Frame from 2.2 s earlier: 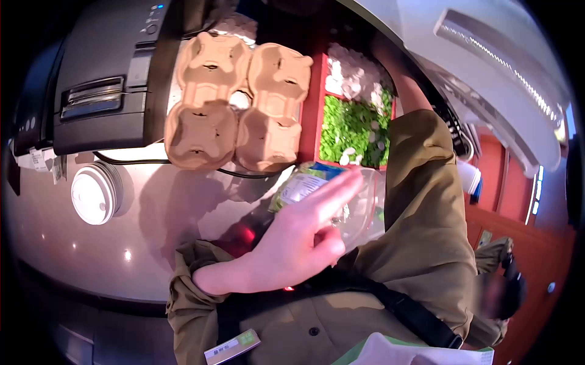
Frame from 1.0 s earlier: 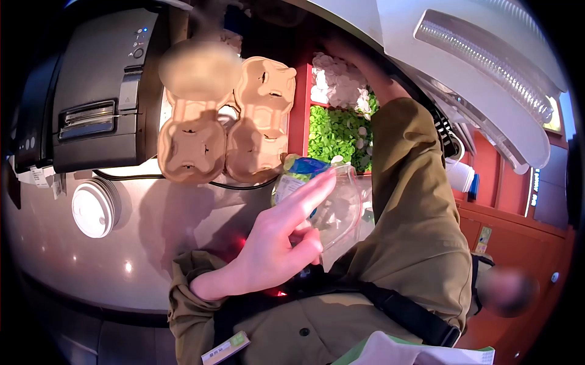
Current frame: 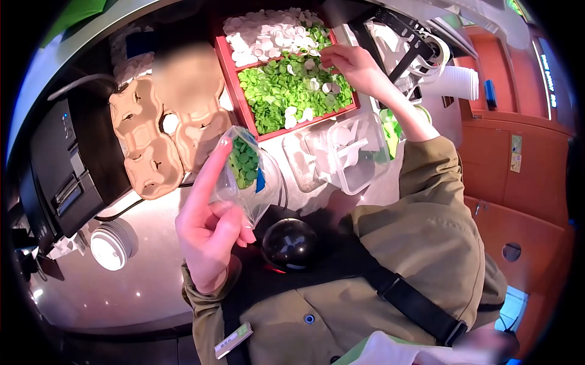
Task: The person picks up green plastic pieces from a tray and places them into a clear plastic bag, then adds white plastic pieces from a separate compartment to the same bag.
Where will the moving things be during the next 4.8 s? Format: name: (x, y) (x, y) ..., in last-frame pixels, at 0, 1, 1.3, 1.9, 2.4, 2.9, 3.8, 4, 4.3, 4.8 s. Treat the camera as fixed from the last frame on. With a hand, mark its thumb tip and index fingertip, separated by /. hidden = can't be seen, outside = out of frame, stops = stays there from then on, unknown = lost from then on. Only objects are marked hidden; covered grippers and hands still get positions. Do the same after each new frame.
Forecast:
clear plastic zip bag with blue label: (245, 173) (249, 177) (248, 179) (246, 181) (249, 182) (266, 187) (282, 184) (271, 198) (247, 216) (206, 244)
left hand: (232, 213)/(218, 150) (234, 215)/(220, 150) (234, 220)/(222, 157) (233, 221)/(221, 158) (236, 221)/(225, 154) (246, 219)/(242, 154) (283, 221)/(269, 159) (258, 233)/(241, 177) (228, 259)/(205, 214) (194, 274)/(168, 236)
right hand: (328, 57)/(322, 54) (329, 66)/(322, 69) (318, 94)/(325, 84) (316, 92)/(327, 85) (350, 34)/(333, 43) (320, 40)/(321, 47) (308, 212)/(296, 206) (370, 73)/(356, 66) (370, 70)/(359, 65) (319, 11)/(308, 6)

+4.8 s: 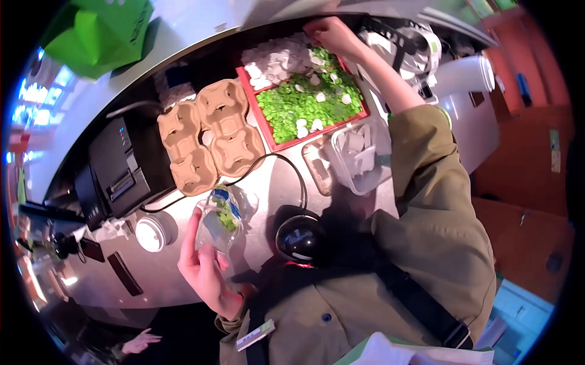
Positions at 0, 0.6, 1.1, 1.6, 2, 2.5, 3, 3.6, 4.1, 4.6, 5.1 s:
clear plastic zip bag with blue label: (221, 223) (198, 223) (202, 219) (207, 214) (210, 211) (215, 211) (245, 199) (263, 190) (264, 189) (271, 182) (279, 175)
left hand: (208, 245)/(194, 214) (194, 245)/(182, 217) (197, 241)/(187, 215) (203, 232)/(194, 205) (210, 228)/(203, 201) (212, 231)/(205, 202) (237, 222)/(237, 190) (256, 215)/(259, 178) (261, 214)/(266, 178) (269, 206)/(274, 172) (279, 194)/(281, 159)

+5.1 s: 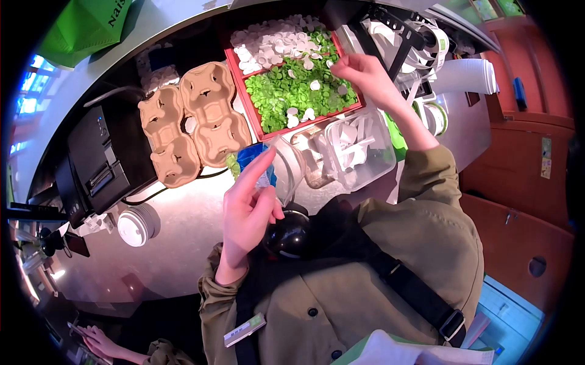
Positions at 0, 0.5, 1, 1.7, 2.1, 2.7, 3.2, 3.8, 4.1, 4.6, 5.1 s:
clear plastic zip bag with blue label: (268, 170) (282, 166) (274, 166) (282, 165) (283, 166) (279, 167) (283, 169) (279, 175) (273, 176) stops
left hand: (267, 191)/(270, 153) (286, 194)/(276, 143) (279, 192)/(267, 144) (281, 191)/(274, 140) (284, 191)/(276, 142) (280, 194)/(270, 148) (291, 197)/(280, 147) (278, 207)/(258, 156) (269, 210)/(253, 159) (263, 208)/(244, 160) (264, 207)/(249, 159)
right hand: (332, 71)/(333, 75) (304, 170)/(276, 145) (327, 72)/(322, 65) (348, 52)/(340, 56) (309, 56)/(307, 48) (304, 64)/(302, 58) (312, 159)/(294, 163) (337, 125)/(320, 121) (321, 99)/(324, 95) (341, 78)/(343, 75) (335, 89)/(336, 76)

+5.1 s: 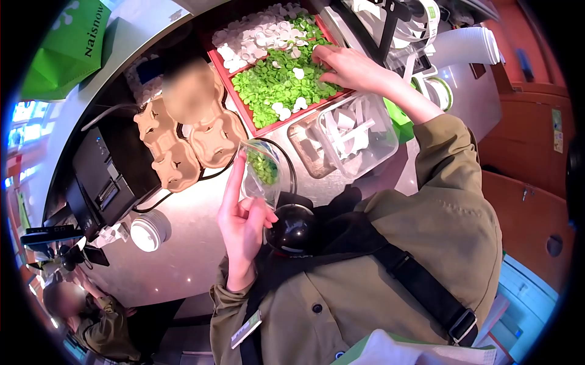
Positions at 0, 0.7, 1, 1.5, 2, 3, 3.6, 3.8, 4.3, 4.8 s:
clear plastic zip bag with blue label: (261, 173) (263, 172) (269, 170) (276, 161) (285, 153) (286, 152) (272, 164) (269, 166) (263, 158) (248, 169)
left hand: (258, 205)/(238, 159) (257, 205)/(240, 158) (266, 205)/(249, 153) (278, 194)/(265, 143) (290, 180)/(274, 133) (290, 180)/(274, 131) (275, 198)/(259, 150) (270, 201)/(256, 154) (261, 198)/(263, 146) (247, 201)/(246, 150)
right hand: (324, 74)/(323, 61) (324, 56)/(320, 48) (325, 66)/(328, 59) (323, 64)/(322, 59) (310, 100)/(305, 96) (328, 77)/(324, 80) (321, 70)/(325, 58) (320, 82)/(313, 59) (322, 61)/(326, 62) outside

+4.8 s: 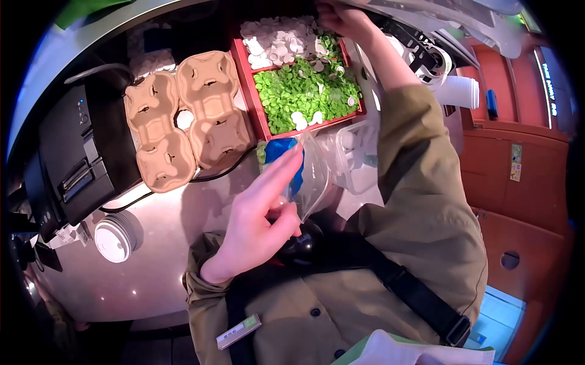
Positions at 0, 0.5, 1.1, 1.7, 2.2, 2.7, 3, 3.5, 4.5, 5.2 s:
right hand: outside/(324, 3) (301, 79)/(307, 72) (316, 68)/(319, 61) (308, 9)/(303, 6) (290, 69)/(291, 61) (307, 23)/(305, 20) (296, 74)/(292, 68) (305, 60)/(302, 66) (316, 64)/(328, 72) outside/(331, 4)

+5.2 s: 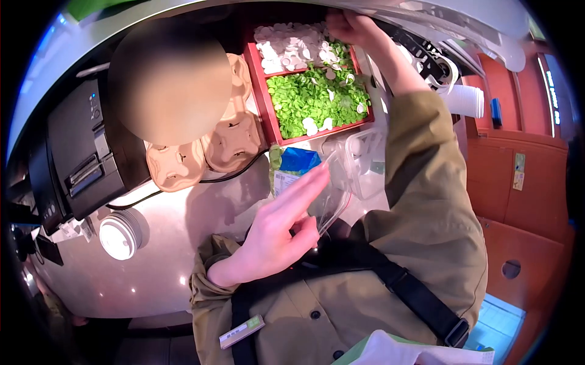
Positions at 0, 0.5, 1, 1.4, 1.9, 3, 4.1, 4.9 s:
right hand: (332, 3)/(343, 12) (283, 100)/(285, 84) (316, 21)/(310, 28) (334, 112)/(327, 98) (334, 93)/(332, 90) (319, 11)/(317, 13) (354, 71)/(353, 65) (364, 61)/(360, 56)

